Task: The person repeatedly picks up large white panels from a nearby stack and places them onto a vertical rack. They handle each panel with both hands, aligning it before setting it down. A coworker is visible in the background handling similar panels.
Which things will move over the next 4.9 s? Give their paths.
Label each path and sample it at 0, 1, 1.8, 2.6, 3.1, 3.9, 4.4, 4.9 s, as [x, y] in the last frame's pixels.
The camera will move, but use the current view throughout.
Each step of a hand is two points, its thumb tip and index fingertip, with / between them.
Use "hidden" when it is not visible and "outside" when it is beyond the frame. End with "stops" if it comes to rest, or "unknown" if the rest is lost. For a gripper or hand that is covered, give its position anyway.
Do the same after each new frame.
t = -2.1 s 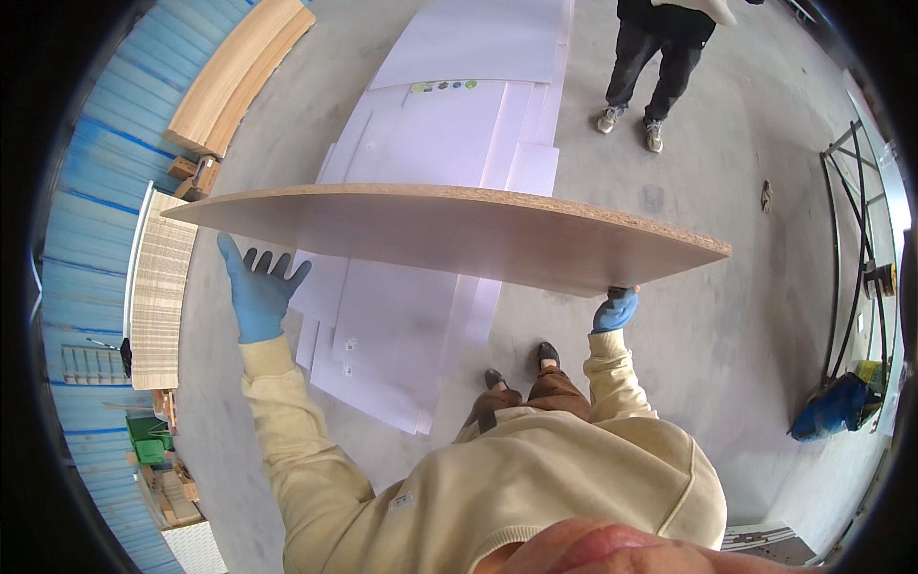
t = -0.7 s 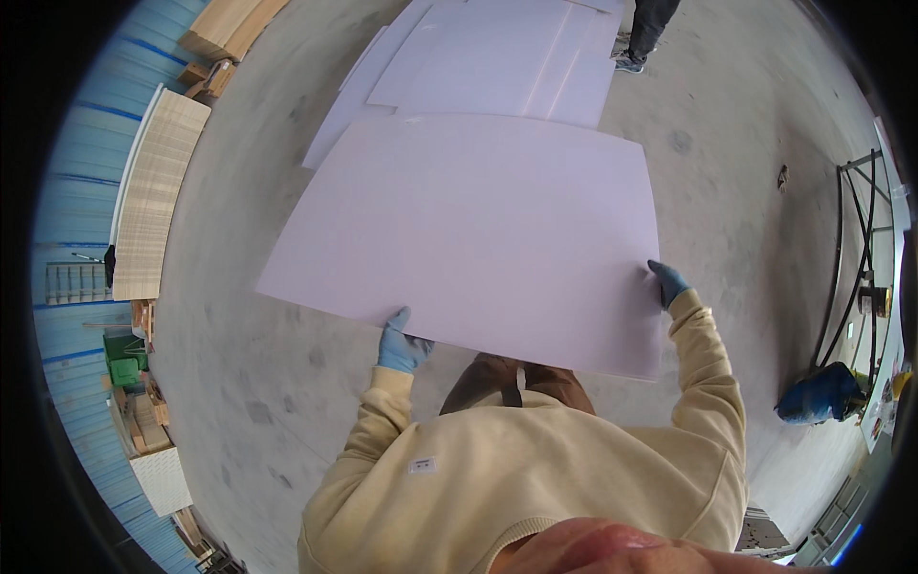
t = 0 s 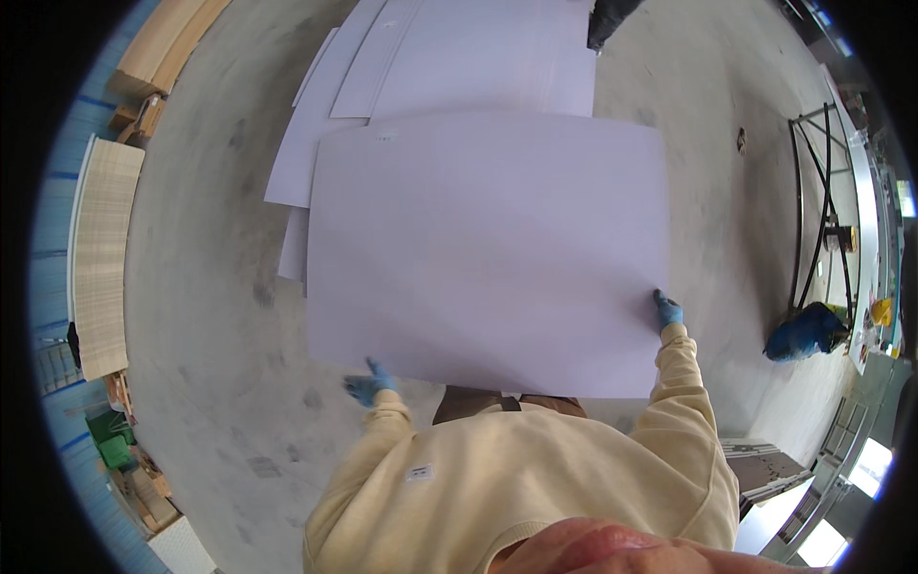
wide white panel: [491, 251] [469, 253] [479, 295] [658, 539] [677, 565] outside outside outside
left hand: [369, 355]/[351, 370] [306, 287]/[304, 297] [256, 264]/[251, 274] [586, 288]/[561, 254] [767, 379]/[760, 353] [761, 518]/[762, 501] [739, 554]/[740, 544] [736, 567]/[740, 557]
right hand: [654, 288]/[658, 299] [667, 301]/[662, 319] [671, 385]/[662, 393] outside outside outside outside outside

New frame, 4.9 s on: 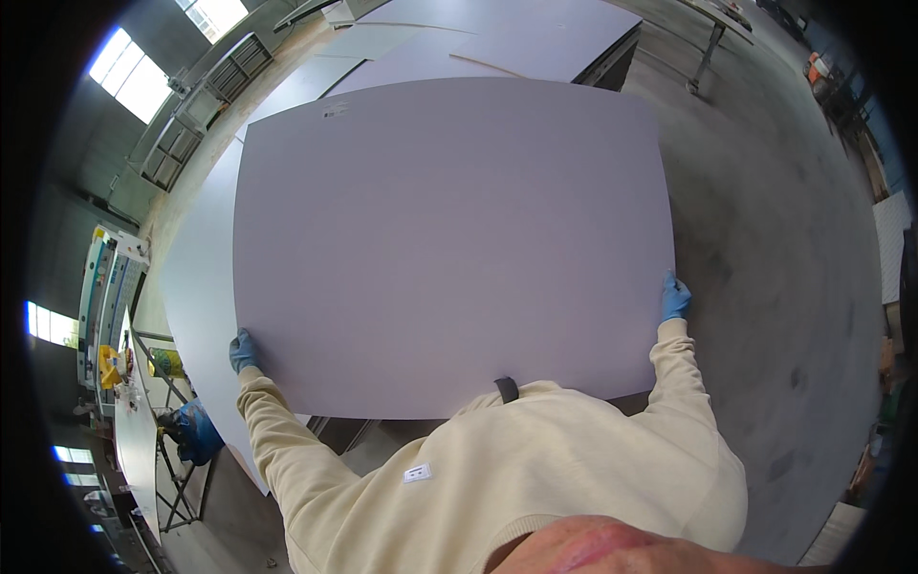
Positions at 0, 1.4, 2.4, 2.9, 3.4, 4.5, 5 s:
wide white panel: [456, 241] [347, 195] [376, 181] [378, 165] [387, 162] [369, 164] [351, 160]
left hand: [244, 323]/[245, 333] [242, 253]/[223, 258] [293, 206]/[272, 198] [303, 209]/[275, 207] [302, 195]/[276, 194] [313, 261]/[291, 249] [397, 459]/[370, 460]
right hand: [669, 269]/[666, 278] [621, 289]/[621, 312] [516, 263]/[513, 268] [486, 242]/[507, 234] [471, 234]/[505, 232] [465, 224]/[495, 211] [429, 253]/[459, 222]

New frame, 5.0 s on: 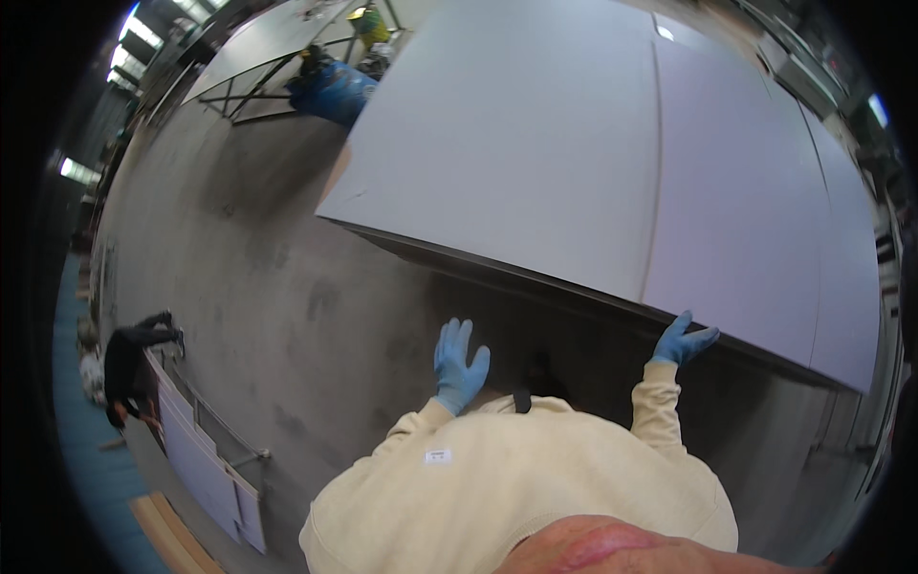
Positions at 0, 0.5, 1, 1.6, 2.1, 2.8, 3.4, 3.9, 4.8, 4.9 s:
narrow white panel with label: hidden hidden hidden [184, 487] [184, 487] [177, 482] [195, 507] [211, 520] [181, 518] [181, 512]
left hand: [484, 353]/[468, 325] [346, 447]/[331, 439] [284, 485]/[281, 484] [309, 547]/[319, 553] [239, 537]/[238, 539] [204, 497]/[197, 495] [227, 530]/[218, 527] [229, 539]/[239, 541] [197, 538]/[203, 542] [199, 535]/[205, 539]
right hand: [689, 311]/[718, 327] [381, 383]/[381, 355] [293, 417]/[298, 401] [244, 464]/[247, 453] [240, 486]/[244, 477] [241, 516]/[246, 511] [228, 524]/[232, 519] [228, 534]/[232, 529] [193, 535]/[192, 525] [190, 535]/[189, 524]

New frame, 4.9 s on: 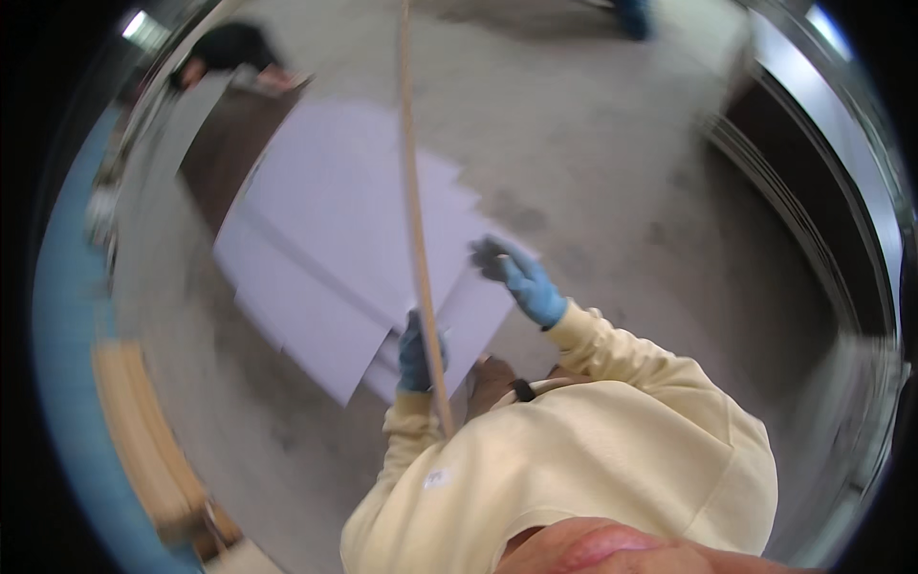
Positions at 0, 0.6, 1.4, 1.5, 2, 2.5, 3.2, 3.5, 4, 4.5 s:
narrow white panel with label: [416, 230] [763, 267] [842, 286] [849, 288] [866, 297] [881, 314] [890, 327] [891, 334] [888, 362] [889, 370]
large white panel with label: hidden [894, 267] [894, 267] [894, 267] [894, 267] [894, 267] [894, 267] [894, 267] [891, 307] [895, 313]
left hand: [419, 323]/[436, 336] [691, 234]/[668, 247] [812, 245]/[800, 241] [823, 250]/[810, 245] [850, 267]/[842, 262] [871, 286]/[865, 280] [887, 299]/[890, 295] [886, 311]/[890, 307] [882, 330]/[886, 326] [891, 335]/[895, 334]
right hand: [497, 268]/[478, 247] [778, 277]/[765, 276] [832, 303]/[829, 308] [839, 306]/[836, 310] [859, 310]/[857, 313] [872, 326]/[871, 330] [881, 337]/[880, 340] [883, 341]/[882, 344] [880, 367]/[879, 372] [883, 372]/[881, 377]

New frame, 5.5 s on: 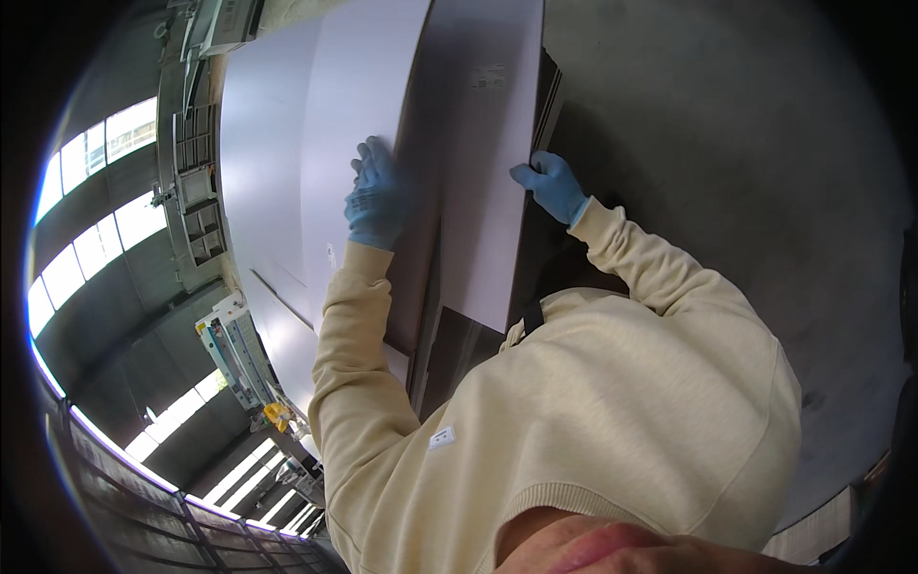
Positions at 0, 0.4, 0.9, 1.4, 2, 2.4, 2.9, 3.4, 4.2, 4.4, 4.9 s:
narrow white panel with label: [485, 165] [436, 162] [438, 174] [485, 157] hidden hidden hidden hidden hidden hidden hidden
large white panel with label: [347, 136] [334, 128] [347, 119] [379, 142] [371, 144] [342, 170] [349, 197] [336, 208] [350, 185] [358, 181] [360, 185]
left hand: [397, 175]/[369, 142] [372, 168]/[352, 135] [397, 177]/[378, 145] [460, 189]/[439, 158] [470, 191]/[444, 156] [441, 277]/[394, 262] [421, 287]/[377, 272] [418, 287]/[379, 275] [430, 293]/[393, 280] stops
right hand: [514, 171]/[537, 185] [453, 167]/[459, 165] [461, 186]/[463, 190] [473, 192]/[479, 193] [477, 178]/[479, 200] [483, 73]/[500, 50] [448, 32]/[472, 8] [465, 28]/[486, 10] [463, 56]/[480, 37] [452, 54]/[468, 35] [444, 50]/[459, 34]

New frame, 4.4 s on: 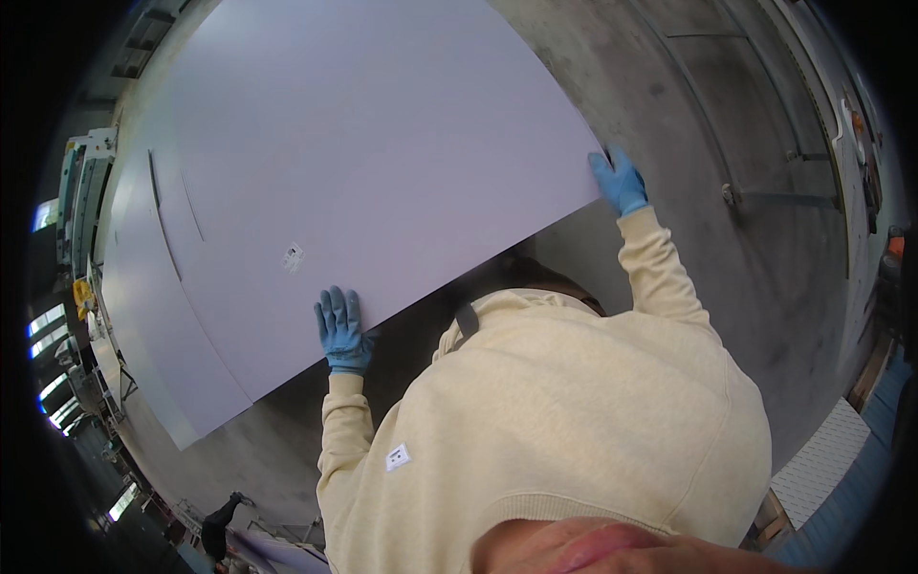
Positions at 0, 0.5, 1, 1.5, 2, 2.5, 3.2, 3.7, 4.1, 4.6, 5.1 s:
large white panel with label: [366, 143] [361, 147] [352, 162] [340, 127] [306, 170] [306, 170] [306, 170] hidden hidden hidden hidden
long white panel with label: hidden hidden outside outside outside outside outside outside outside outside [216, 565]
left hand: [377, 324]/[351, 292] [379, 324]/[354, 293] [386, 330]/[361, 290] [403, 321]/[373, 286] [385, 417]/[346, 407] [327, 468]/[310, 467] [304, 509]/[299, 509] [254, 535]/[252, 540] [255, 560]/[262, 561] outside/[253, 572] [277, 563]/[273, 557]
right hand: [590, 151]/[603, 143] [583, 137]/[593, 130] [597, 136]/[600, 129] [618, 120]/[623, 110] [384, 292]/[376, 258] [287, 434]/[271, 428] [262, 496]/[255, 491] [249, 498]/[244, 492] [225, 510]/[224, 507] [193, 520]/[191, 516] [213, 518]/[210, 514]

